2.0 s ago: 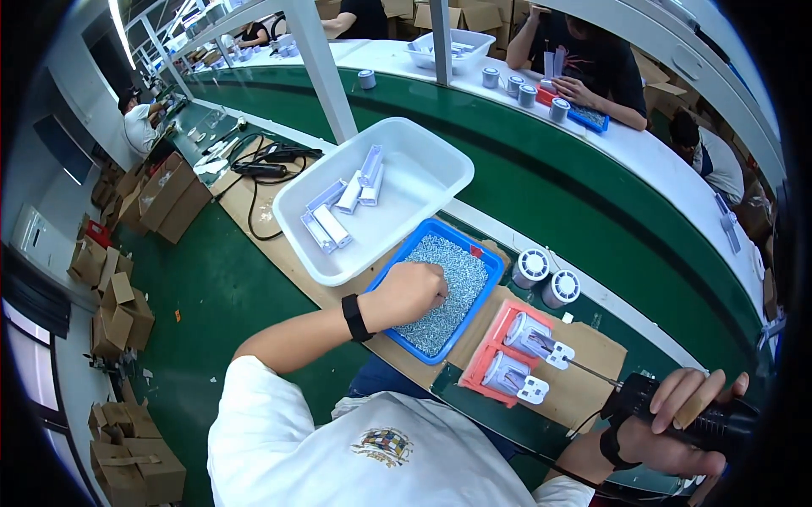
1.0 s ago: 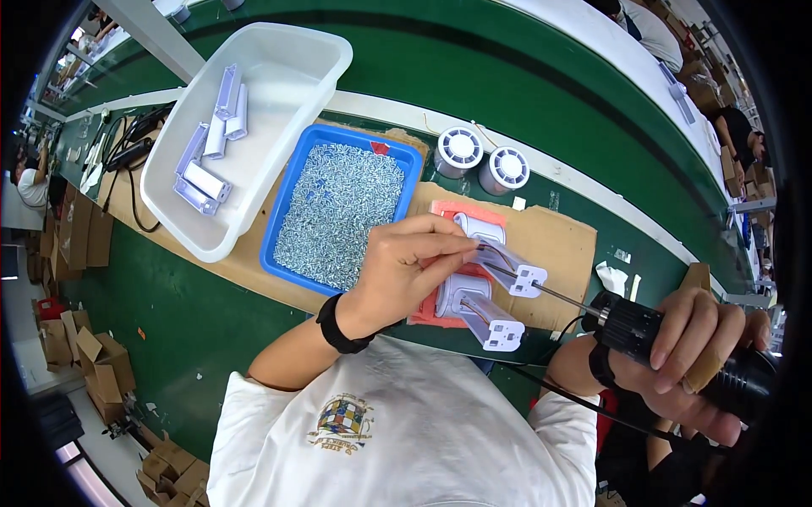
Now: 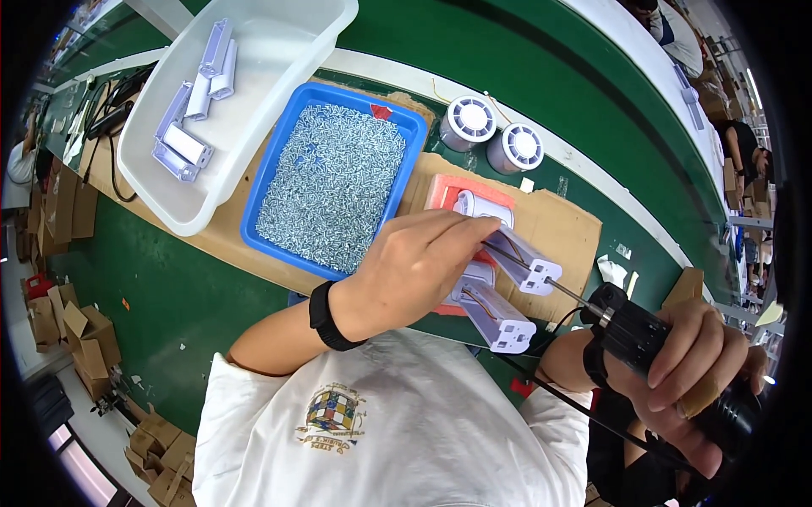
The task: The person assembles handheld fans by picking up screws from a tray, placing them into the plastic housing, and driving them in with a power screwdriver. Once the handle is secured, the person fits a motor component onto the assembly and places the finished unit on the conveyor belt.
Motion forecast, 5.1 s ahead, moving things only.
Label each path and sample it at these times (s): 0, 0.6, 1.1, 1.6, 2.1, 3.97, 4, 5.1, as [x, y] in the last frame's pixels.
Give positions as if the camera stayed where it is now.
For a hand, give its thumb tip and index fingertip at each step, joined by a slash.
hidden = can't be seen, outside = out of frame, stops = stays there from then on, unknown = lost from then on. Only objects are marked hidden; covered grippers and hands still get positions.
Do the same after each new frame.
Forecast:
black power screwdriver: [666, 361] [656, 367] [653, 367] [647, 361] [664, 410] [691, 346] [690, 356] [674, 389]
round lavender fan motor head: hidden hidden hidden hidden hidden outside outside [469, 123]
left hand: [471, 245]/[491, 222] [466, 248]/[494, 219] [461, 247]/[479, 214] [460, 246]/[477, 215] [468, 249]/[486, 219] outside outside [341, 195]/[332, 193]
right hand: [680, 486]/[749, 384] [661, 502]/[742, 399] unknown

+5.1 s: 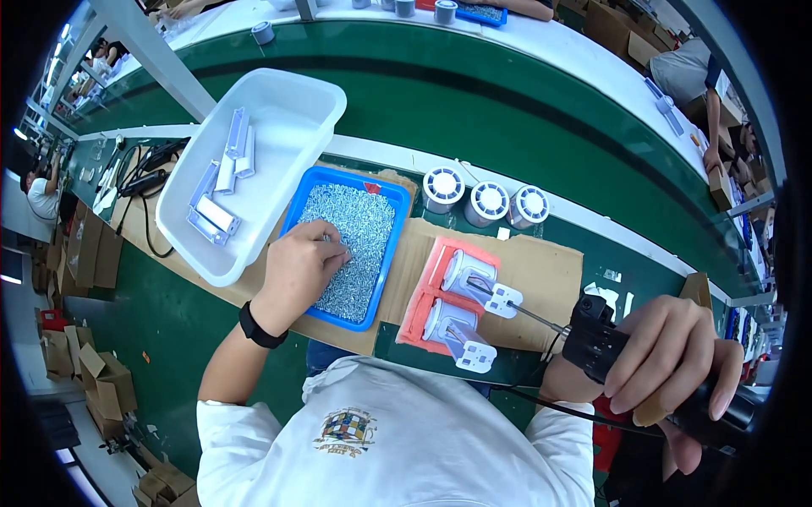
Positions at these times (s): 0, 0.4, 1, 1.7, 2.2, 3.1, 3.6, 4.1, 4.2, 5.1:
black power screwdriver: [641, 374] [634, 369] [641, 364] [641, 362] [650, 354] [611, 352] [631, 322] [574, 361] [558, 323] [568, 276]
lavender fan assembly: [480, 283] [480, 283] [480, 283] [480, 283] [489, 290] [496, 293] [499, 285] [483, 279] [483, 279] [578, 116]
lavender fan assembly: [458, 335] [458, 335] [458, 335] [458, 335] [458, 335] [458, 335] [458, 335] [458, 335] [458, 335] [567, 132]
left hand: [346, 257]/[339, 255] [352, 259]/[348, 255] [445, 298]/[452, 289] [452, 296]/[448, 294] [460, 291]/[470, 264] [461, 301]/[471, 266] [462, 299]/[468, 267] [421, 310]/[431, 273] [417, 317]/[429, 284] [404, 310]/[417, 285]
right hand: [663, 474]/[708, 411] [668, 475]/[706, 407] [683, 465]/[707, 404] [715, 435]/[730, 357] [701, 454]/[735, 352] [691, 487]/[696, 350] [665, 478]/[714, 341] [567, 343]/[561, 326] [561, 325]/[547, 303] [590, 141]/[595, 125]

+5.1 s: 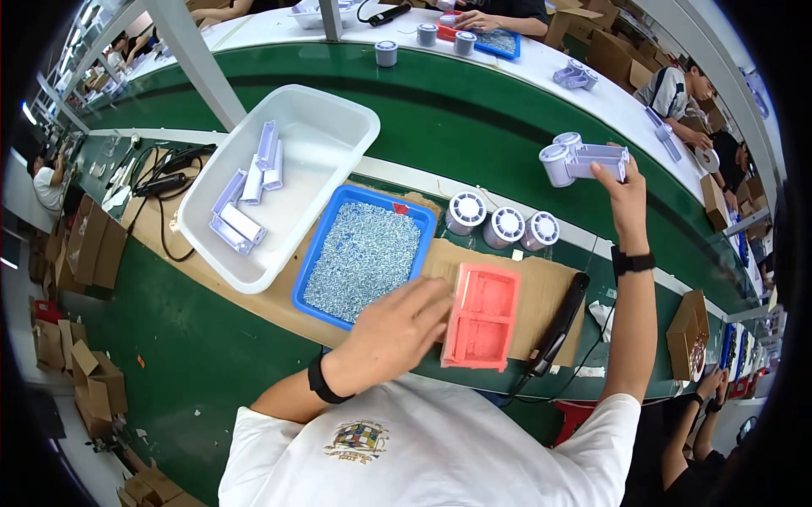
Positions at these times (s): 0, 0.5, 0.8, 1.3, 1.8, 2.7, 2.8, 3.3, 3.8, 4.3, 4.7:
lavender fan assembly: [586, 150] [619, 205] stops
lavender fan assembly: [577, 165] [611, 221] stops
round lavender fan motor head: [540, 231] [540, 231] [542, 231] [537, 303] [512, 353] [516, 354] [511, 361] [511, 367] [509, 368] [510, 366] [509, 349]
lavender fan handle housing: [242, 224] [256, 230] [245, 189] [375, 279] [399, 279] [420, 344] [417, 341] [420, 343] [424, 350] [436, 354] [443, 384]
left hand: [431, 323]/[444, 300] [250, 239]/[257, 220] [249, 222]/[250, 196] [328, 241]/[368, 223] [356, 251]/[389, 232] [431, 383]/[390, 307] [427, 375]/[375, 301] [442, 386]/[395, 307] [452, 399]/[404, 322] [458, 398]/[416, 325] [470, 405]/[421, 357]
right hand: [596, 171]/[600, 156] [588, 229]/[595, 191] [532, 253]/[557, 209] [531, 318]/[538, 255] [468, 388]/[522, 323] [508, 406]/[530, 298] [509, 417]/[529, 304] [510, 421]/[537, 316] [502, 413]/[532, 319] [497, 410]/[526, 322] [484, 389]/[528, 313]

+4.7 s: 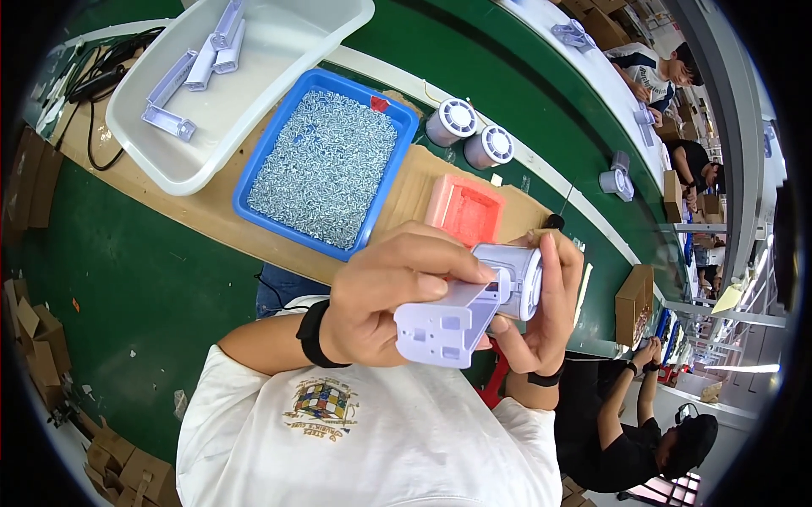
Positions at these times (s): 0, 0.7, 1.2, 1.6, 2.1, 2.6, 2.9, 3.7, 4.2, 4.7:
round lavender fan motor head: [510, 280] [524, 285] [523, 289] [522, 288] [518, 228] [476, 213] [438, 193] stops
round lavender fan motor head: [490, 147] [490, 147] [490, 147] [490, 147] [490, 147] [490, 147] [490, 147] [558, 162] [606, 204] [610, 305]
lavender fan handle housing: [450, 321] [517, 362] [511, 361] [518, 355] [525, 283] [525, 234] [475, 205] [486, 202] stops
lavender fan handle housing: [169, 123] [169, 123] [169, 123] [169, 123] [169, 123] [169, 123] [169, 123] [169, 123] [172, 124] [210, 185]
pink two-slot assembly jig: [463, 219] [463, 219] [463, 219] [463, 219] [463, 219] [456, 241] [425, 224] stops
left hand: [473, 347]/[451, 284] [483, 355]/[521, 324] [471, 357]/[507, 327] [471, 346]/[509, 320] [499, 301]/[518, 251] [435, 282]/[436, 242] [395, 253]/[402, 222] [186, 106]/[193, 91] [164, 138]/[177, 116] [203, 126]/[260, 116]
right hand: [472, 326]/[534, 241] [458, 318]/[515, 247] [463, 317]/[514, 259] [463, 319]/[510, 250] [483, 291]/[516, 223] [475, 240]/[485, 192] [441, 231]/[452, 183] [550, 167]/[567, 131] [603, 213]/[629, 175] [608, 344]/[632, 241]

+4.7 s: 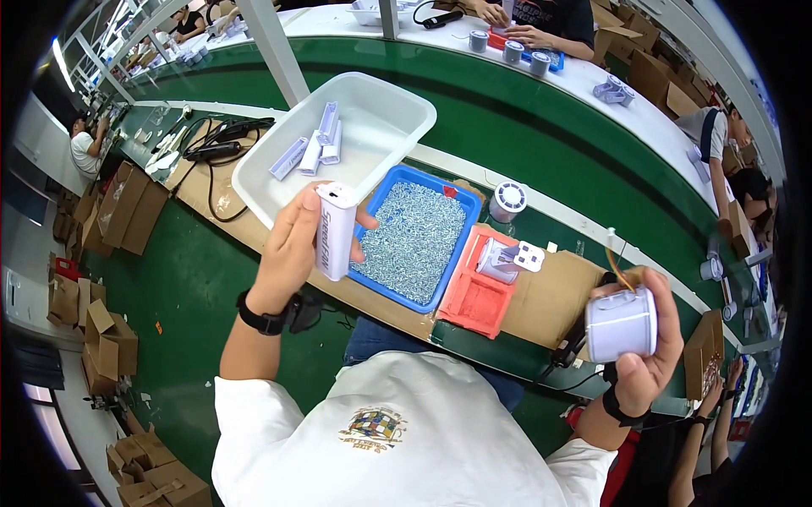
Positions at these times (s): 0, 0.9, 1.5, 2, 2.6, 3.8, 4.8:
round lavender fan motor head: [622, 324] [543, 354] [539, 349] [533, 353] [536, 348] [537, 343] [535, 354]
lavender fan handle housing: [334, 229] [464, 308] [463, 313] [459, 313] [460, 316] [461, 333] [586, 385]
left hand: [324, 201]/[359, 199] [444, 322]/[465, 295] [479, 351]/[454, 282] [477, 365]/[473, 257] [485, 360]/[469, 292] [492, 371]/[470, 309] [513, 383]/[538, 322]
right hand: [623, 360]/[643, 267] [536, 392]/[534, 330] [519, 382]/[545, 320] [524, 382]/[543, 321] [529, 375]/[543, 312] [525, 379]/[544, 305] [509, 377]/[561, 302]

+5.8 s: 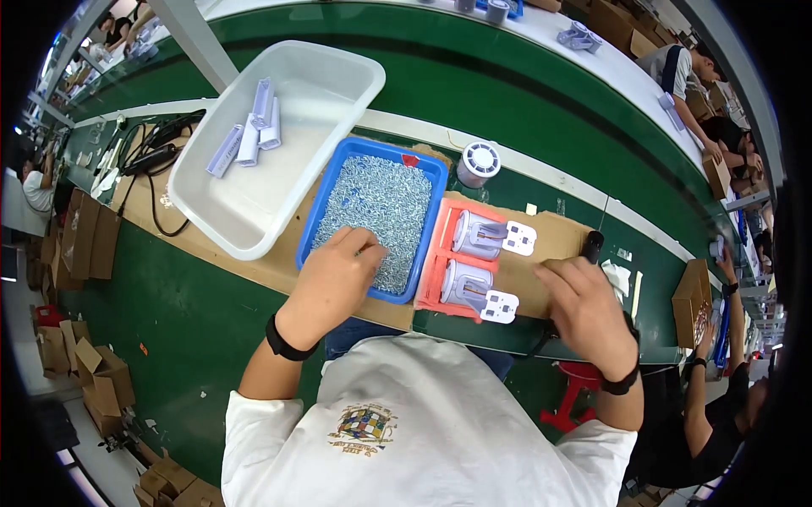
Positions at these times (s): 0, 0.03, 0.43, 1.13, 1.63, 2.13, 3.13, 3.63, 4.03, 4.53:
black power screwdriver: [586, 256] [575, 288] [604, 300] [697, 403] [667, 378] [657, 369] [653, 372] [650, 367] [643, 375] [635, 378]
round lavender fan motor head: [463, 285] [463, 285] [463, 285] [463, 285] [463, 285] [463, 285] [463, 285] [471, 278] [472, 277] [481, 284]
left hand: [392, 284]/[396, 269] [384, 277]/[387, 265] [377, 252]/[371, 254] [435, 293]/[444, 288] [456, 300]/[464, 294] [453, 298]/[458, 292] [459, 298]/[457, 283] [458, 297]/[457, 289] [461, 304]/[470, 290] [458, 305]/[469, 280]
right hand: [530, 316]/[526, 284] [559, 309]/[550, 281] [594, 297]/[597, 277] unknown

